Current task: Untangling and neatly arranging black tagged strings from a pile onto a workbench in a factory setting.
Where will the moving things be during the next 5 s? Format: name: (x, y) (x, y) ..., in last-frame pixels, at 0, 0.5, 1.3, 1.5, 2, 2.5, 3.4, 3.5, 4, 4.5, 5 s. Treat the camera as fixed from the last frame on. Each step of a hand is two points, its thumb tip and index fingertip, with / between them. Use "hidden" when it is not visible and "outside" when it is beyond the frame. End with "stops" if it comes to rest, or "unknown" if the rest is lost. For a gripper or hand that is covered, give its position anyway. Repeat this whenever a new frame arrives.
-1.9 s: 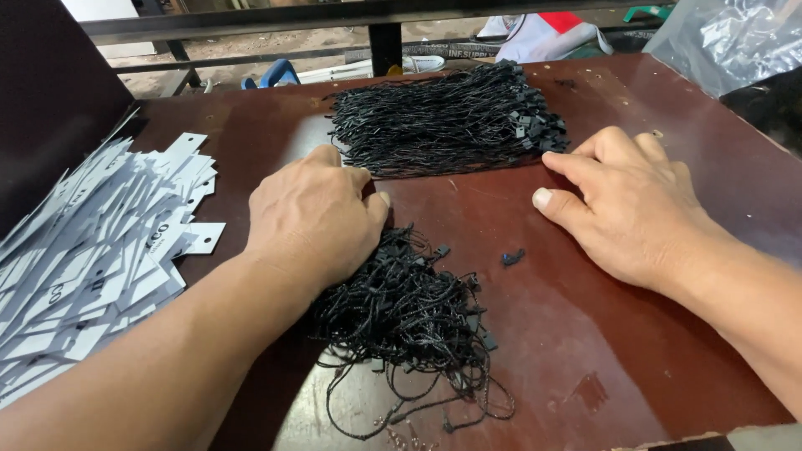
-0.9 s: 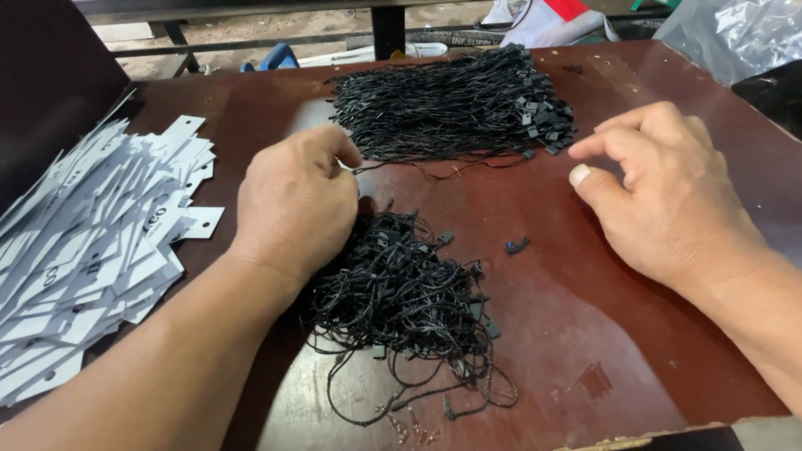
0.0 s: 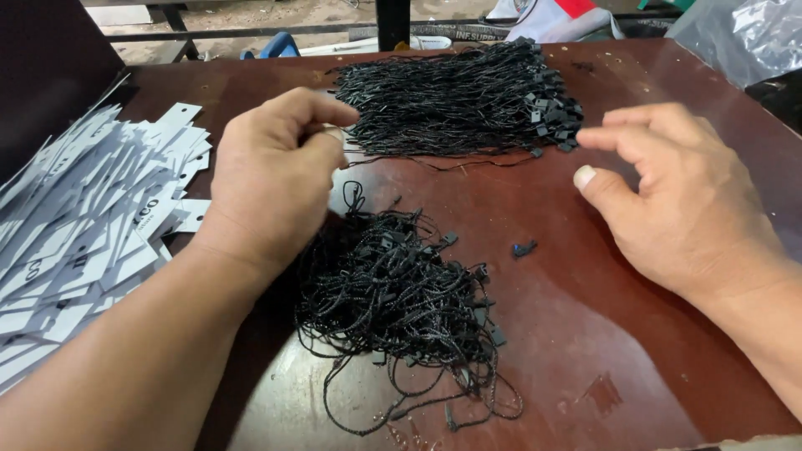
black tag string: hidden hidden (484, 208) (482, 177) (460, 161) (429, 151) (472, 173) (464, 169) (461, 176) (461, 174) (457, 163)
tangled pile of black strings: (393, 292) (419, 304) (430, 311) (395, 293) stops
left hand: (332, 146)/(364, 127) (422, 223)/(426, 225) (484, 235)/(467, 241) (461, 185)/(452, 205) (398, 144)/(372, 163) (287, 144)/(285, 171) (359, 177)/(357, 192) (360, 174)/(360, 189) (367, 177)/(357, 187) (356, 164)/(357, 180) (340, 133)/(351, 140)
right hand: (591, 175)/(583, 144) (485, 218)/(463, 199) (512, 187)/(503, 181) (516, 179)/(506, 180) (535, 169)/(520, 174) (569, 157)/(560, 149) (595, 159)/(579, 160) (595, 154)/(568, 150) (578, 162)/(556, 148) (570, 176)/(554, 164) (577, 165)/(557, 148)

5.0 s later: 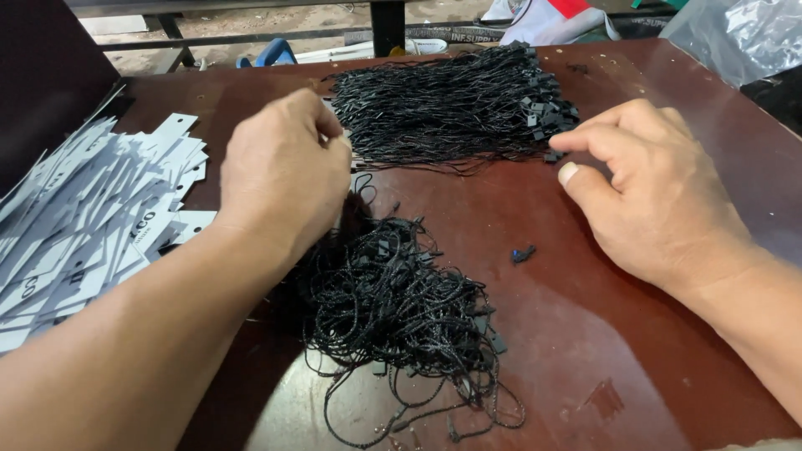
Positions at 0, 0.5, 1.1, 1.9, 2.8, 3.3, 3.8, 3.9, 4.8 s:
black tag string: hidden hidden hidden hidden (494, 139) (488, 184) (473, 171) (471, 173) (486, 178)
left hand: (335, 142)/(346, 148) (347, 171)/(380, 168) (345, 216)/(359, 214) (346, 213)/(362, 215) (420, 172)/(412, 215) (363, 205)/(358, 226) (343, 186)/(362, 198) (345, 187)/(360, 197) (385, 174)/(381, 170)
right hand: (573, 169)/(553, 152) (541, 189)/(523, 162) (415, 217)/(410, 215) (424, 220)/(395, 221) (582, 99)/(566, 113) (615, 153)/(599, 168) (588, 163)/(581, 179) (585, 164)/(579, 177) (613, 165)/(590, 164)

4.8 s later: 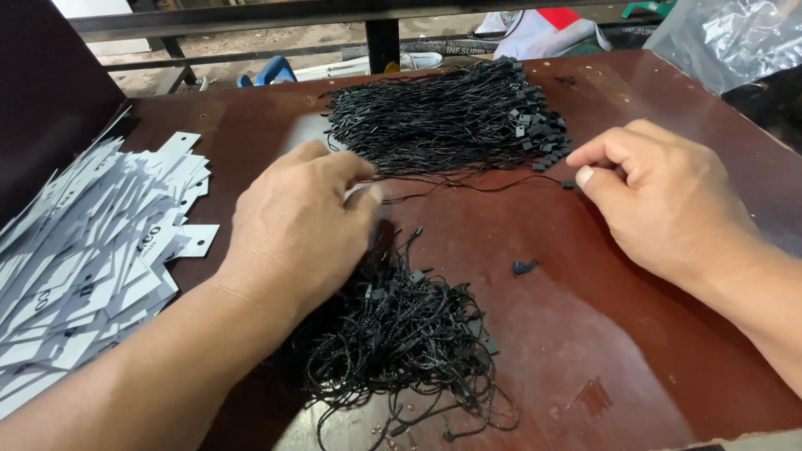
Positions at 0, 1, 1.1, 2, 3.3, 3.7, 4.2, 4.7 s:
black tag string: (474, 187) (454, 175) hidden hidden hidden hidden hidden hidden
black tag string: hidden hidden hidden (383, 208) (497, 209) (507, 179) (551, 156) (553, 138)
tangled pile of black strings: (395, 332) (395, 332) (395, 332) (398, 301) (412, 309) stops
left hand: (376, 185)/(374, 182) (385, 155)/(373, 181) (350, 133)/(350, 165) (352, 212)/(346, 239) (366, 212)/(345, 168) (423, 223)/(422, 247) (565, 201)/(565, 182) (560, 158)/(547, 167)
right hand: (594, 172)/(574, 171) (528, 194)/(519, 172) (536, 189)/(526, 167) (407, 206)/(409, 217) (533, 175)/(524, 172) (607, 131)/(602, 133) (562, 136)/(552, 121) (554, 103)/(548, 88)

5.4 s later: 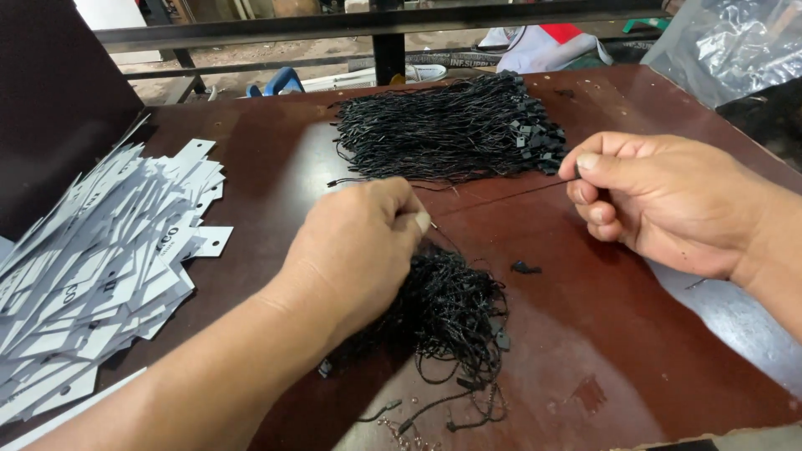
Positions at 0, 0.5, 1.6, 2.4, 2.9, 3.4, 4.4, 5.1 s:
black tag string: (499, 199) (474, 186) (461, 207) (467, 198) (470, 204) (468, 200) (459, 176) hidden
left hand: (417, 219)/(415, 242) (375, 183)/(388, 194) (376, 189)/(392, 204) (371, 194)/(380, 197) (371, 195)/(380, 202) (367, 189)/(372, 199) (404, 195)/(385, 200) (328, 169)/(352, 158)
right hand: (578, 171)/(571, 175) (568, 192)/(557, 175) (536, 200)/(528, 216) (561, 193)/(553, 197) (568, 188)/(567, 205) (566, 178)/(573, 191) (547, 193)/(538, 183) (413, 215)/(397, 205)

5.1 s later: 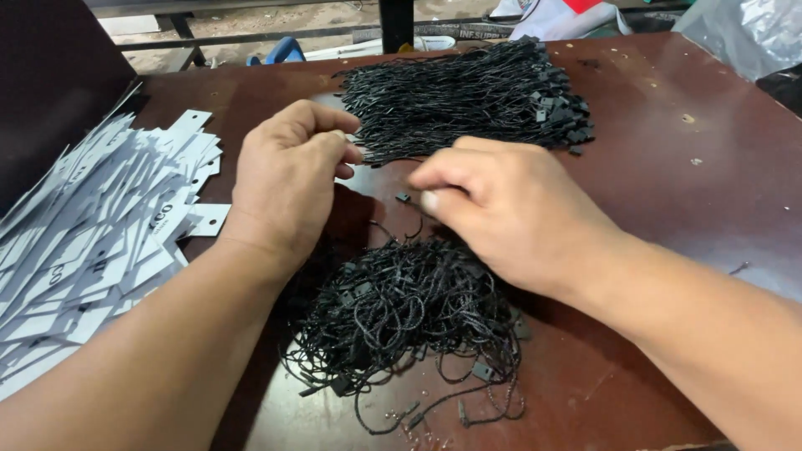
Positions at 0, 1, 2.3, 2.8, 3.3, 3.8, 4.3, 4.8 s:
black tag string: (411, 213) (478, 113) (468, 131) hidden hidden hidden hidden hidden
tangled pile of black strings: (407, 313) (407, 313) (407, 313) (407, 313) (407, 313) (426, 287) (412, 276) (421, 280)
left hand: (334, 145)/(361, 132) (400, 146)/(407, 162) (360, 131)/(367, 145) (324, 68)/(335, 115) (394, 183)/(379, 207) (382, 210)/(384, 216) (412, 150)/(419, 146) (392, 170)/(406, 171)
right hand: (428, 197)/(410, 186) (577, 81)/(581, 71) (573, 120)/(571, 119) (614, 109)/(597, 101) (541, 237)/(520, 219) (528, 232)/(527, 237) (440, 156)/(423, 157) (461, 152)/(456, 166)

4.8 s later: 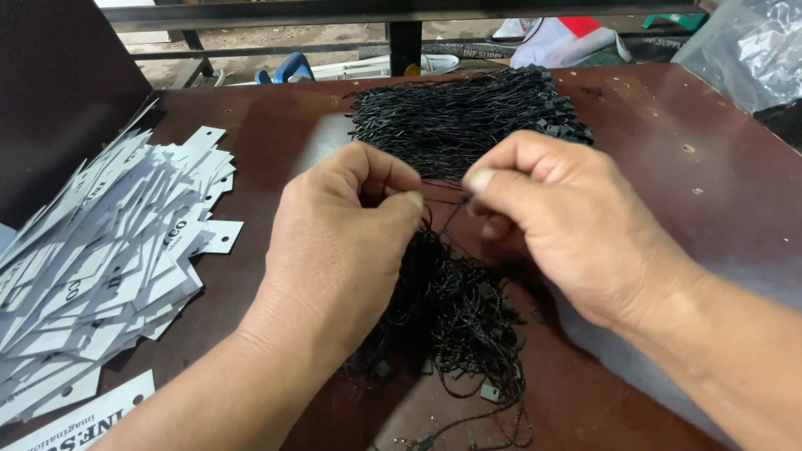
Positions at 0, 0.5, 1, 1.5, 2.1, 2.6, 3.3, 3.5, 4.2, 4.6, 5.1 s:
black tag string: (445, 202) (525, 169) (511, 192) (492, 165) (482, 156) hidden hidden hidden hidden hidden hidden
black tag string: hidden hidden hidden hidden hidden hidden hidden (408, 245) (499, 168) (497, 146) (484, 148)
tangled pile of black strings: (436, 313) (435, 337) (435, 337) (435, 337) (435, 337) (435, 337) (443, 321) stops
left hand: (407, 202)/(420, 202) (470, 201)/(474, 229) (410, 239)/(396, 258) (373, 158)/(369, 180) (380, 154)/(379, 168) (407, 224)/(408, 237) (379, 230)/(400, 245) (377, 250)/(389, 249) (487, 212)/(472, 229) (378, 151)/(384, 177) (388, 152)/(386, 161)
right hand: (473, 183)/(468, 197) (574, 130)/(581, 117) (623, 149)/(618, 149) (612, 150)/(612, 155) (583, 143)/(578, 141) (589, 164)/(575, 151) (486, 210)/(462, 207) (413, 248)/(403, 232) (532, 136)/(510, 140) (619, 138)/(609, 142) (583, 133)/(575, 128)

